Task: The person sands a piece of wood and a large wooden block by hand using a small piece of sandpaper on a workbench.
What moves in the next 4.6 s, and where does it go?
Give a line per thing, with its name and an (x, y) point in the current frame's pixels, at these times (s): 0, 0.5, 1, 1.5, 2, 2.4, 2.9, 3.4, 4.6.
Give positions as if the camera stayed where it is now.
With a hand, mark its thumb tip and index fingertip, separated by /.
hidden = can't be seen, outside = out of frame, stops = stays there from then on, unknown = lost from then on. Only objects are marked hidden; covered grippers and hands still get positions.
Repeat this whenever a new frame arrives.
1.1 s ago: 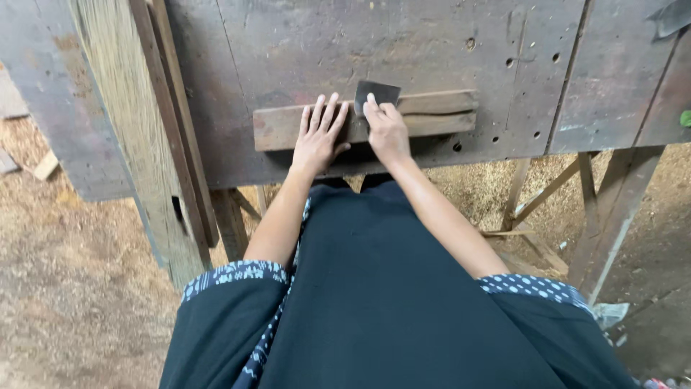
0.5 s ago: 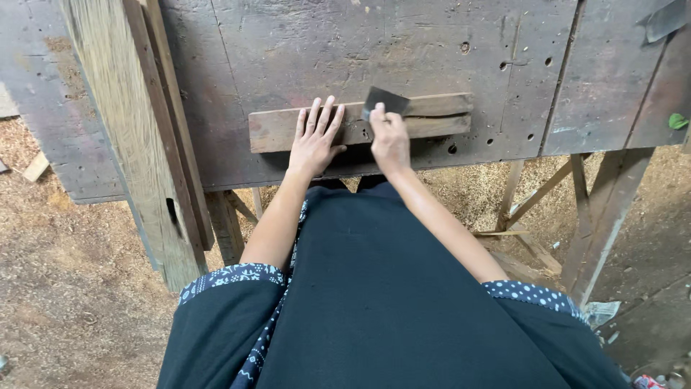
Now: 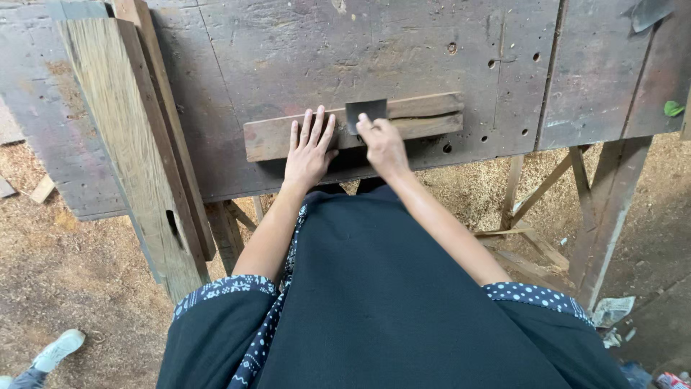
small dark sandpaper piece: (366, 116) (387, 123) (382, 126) (411, 128) (378, 139) (378, 115) (385, 112) (376, 113) (375, 113)
right hand: (365, 132)/(360, 126) (381, 139)/(378, 124) (384, 147)/(376, 135) (404, 142)/(401, 131) (376, 156)/(369, 145) (375, 138)/(368, 124) (379, 133)/(374, 119) (373, 137)/(367, 122) (371, 134)/(368, 112)

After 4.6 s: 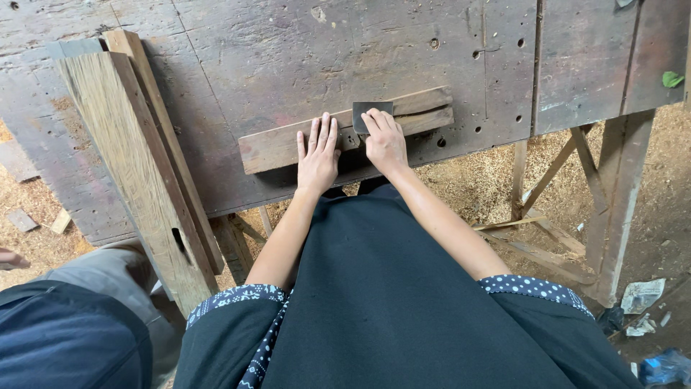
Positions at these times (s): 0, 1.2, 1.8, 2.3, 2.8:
small dark sandpaper piece: (373, 116) (391, 115) (395, 115) (376, 129) (373, 113)
right hand: (370, 137)/(365, 116) (380, 130)/(377, 123) (393, 137)/(388, 122) (372, 148)/(367, 134) (377, 134)/(372, 116)

